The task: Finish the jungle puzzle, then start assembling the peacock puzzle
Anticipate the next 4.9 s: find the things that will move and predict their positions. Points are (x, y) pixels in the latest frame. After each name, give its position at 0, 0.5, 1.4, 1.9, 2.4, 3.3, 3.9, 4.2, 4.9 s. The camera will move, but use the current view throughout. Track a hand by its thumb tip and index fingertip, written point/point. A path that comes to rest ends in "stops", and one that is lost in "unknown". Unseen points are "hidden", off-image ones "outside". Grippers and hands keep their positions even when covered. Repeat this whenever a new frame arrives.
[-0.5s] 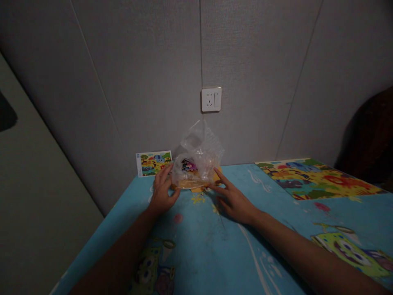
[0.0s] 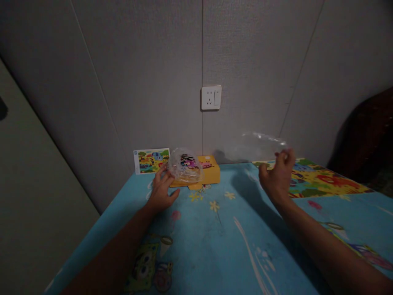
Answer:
clear plastic bag: (261, 147) (268, 154) (281, 166) stops
clear plastic bag with printed text: (185, 166) (184, 166) (205, 175) (199, 181) (199, 183) (159, 168) (190, 177) (193, 182) (200, 188)
bunch of colorful puzzle pieces: (187, 166) (186, 166) (201, 190) (196, 196) (194, 197) (165, 174) (191, 185) (196, 190) (188, 188)
yellow cardboard box: (196, 172) (196, 172) (196, 172) (193, 171) (216, 170) (215, 169) (229, 168) stops
left hand: (177, 189)/(178, 179) (176, 189)/(178, 173) (192, 195)/(184, 171) (162, 175)/(162, 173) (176, 184)/(187, 181) (158, 174)/(160, 174) (182, 179)/(184, 178) (186, 181)/(186, 182) (182, 188)/(179, 180)

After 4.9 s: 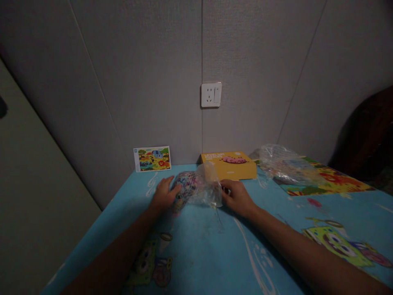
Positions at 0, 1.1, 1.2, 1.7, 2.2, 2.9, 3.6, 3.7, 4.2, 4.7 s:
clear plastic bag with printed text: (198, 185) (212, 207) (212, 208) (214, 210) (217, 214) (222, 220) (224, 221) (223, 222) (227, 223) (222, 219)
bunch of colorful puzzle pieces: (187, 185) (197, 200) (197, 200) (198, 202) (203, 206) (204, 215) (205, 214) stops
left hand: (181, 185)/(178, 177) (196, 207)/(193, 178) (196, 208)/(194, 177) (197, 209)/(200, 182) (202, 211)/(201, 188) (196, 201)/(204, 186) (203, 236)/(204, 192) (203, 235)/(203, 192) (203, 238)/(203, 189) (187, 188)/(192, 192)
right hand: (218, 188)/(213, 192) (215, 185)/(207, 185) (213, 185)/(205, 185) (211, 194)/(203, 184) (206, 198)/(200, 188) (206, 214)/(198, 195) (206, 224)/(199, 196) (206, 224)/(200, 195) (207, 229)/(199, 193) (205, 219)/(201, 191)

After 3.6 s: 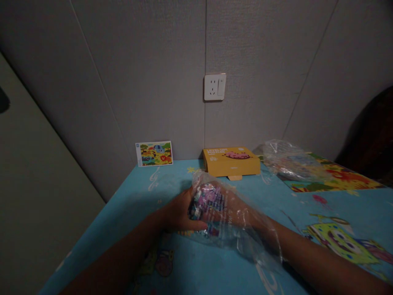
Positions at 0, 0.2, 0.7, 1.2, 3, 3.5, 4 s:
clear plastic bag with printed text: (226, 216) (226, 216) (230, 217) (224, 213) (234, 201) (223, 198) (203, 193)
bunch of colorful puzzle pieces: (207, 208) (207, 208) (209, 207) (207, 205) hidden hidden (212, 198)
left hand: (205, 230)/(206, 187) (205, 229)/(205, 187) (205, 232)/(205, 184) (189, 183)/(194, 186) (201, 204)/(199, 191) (188, 185)/(190, 182) (173, 175)/(172, 174)

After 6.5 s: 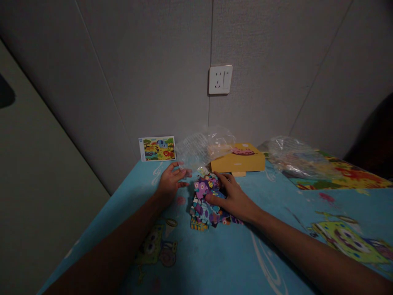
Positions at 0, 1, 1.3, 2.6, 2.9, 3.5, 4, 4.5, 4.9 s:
clear plastic bag with printed text: (203, 147) (208, 150) (215, 145) (260, 143) stops
bunch of colorful puzzle pieces: (209, 202) (195, 219) stops
puzzle picture booklet: (157, 148) (157, 148) (157, 148) hidden hidden (176, 238) (209, 162) stops
left hand: (188, 171)/(183, 165) (195, 177)/(189, 170) (197, 180)/(192, 169) unknown
right hand: (206, 197)/(213, 172) (216, 189)/(213, 162) (222, 182)/(225, 153) (241, 169)/(239, 155) (230, 176)/(225, 167) (193, 200)/(199, 212) (224, 170)/(225, 170) (220, 173)/(223, 171) (218, 176)/(222, 171)

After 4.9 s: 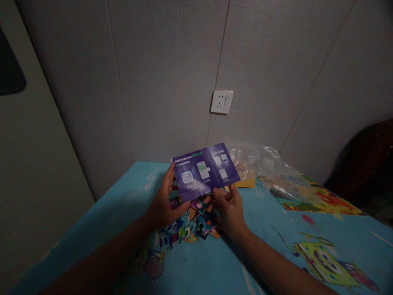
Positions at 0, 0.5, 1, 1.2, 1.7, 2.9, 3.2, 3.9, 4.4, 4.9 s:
puzzle picture booklet: (206, 172) (205, 173) (206, 171) (206, 169) (205, 169) (204, 183) (203, 184) (205, 183) (190, 171) (204, 176)
left hand: (189, 202)/(174, 165) (188, 202)/(177, 167) (188, 200)/(186, 180) (187, 196)/(188, 188) (185, 188)/(183, 196) (181, 192)/(183, 179) (182, 192)/(183, 178) (180, 189)/(185, 181) (172, 170)/(173, 170) (172, 172)/(172, 164)
right hand: (213, 187)/(217, 183) (210, 191)/(216, 182) (208, 192)/(217, 183) (208, 191)/(216, 184) (207, 191)/(215, 185) (209, 191)/(212, 203) (211, 189)/(212, 199) (208, 189)/(207, 190) (209, 188)/(206, 190) (210, 187)/(210, 197)

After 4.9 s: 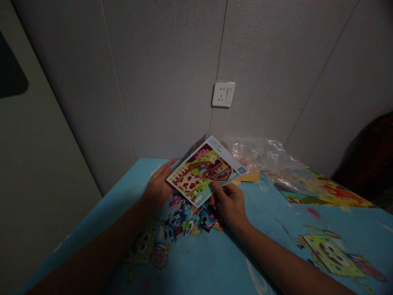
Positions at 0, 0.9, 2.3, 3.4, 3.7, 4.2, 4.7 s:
bunch of colorful puzzle pieces: (192, 219) (192, 219) (192, 219) (192, 219) (192, 219) (192, 219) (199, 210)
puzzle picture booklet: (206, 170) (190, 182) (160, 161) (174, 153) stops
left hand: (174, 167)/(174, 160) (173, 168)/(186, 170) (151, 170)/(152, 165) unknown
right hand: (213, 182)/(213, 192) (214, 182)/(220, 175) (216, 181)/(219, 181) (217, 186)/(216, 182) (218, 186)/(215, 183) (215, 186)/(210, 182) (208, 187)/(203, 181)

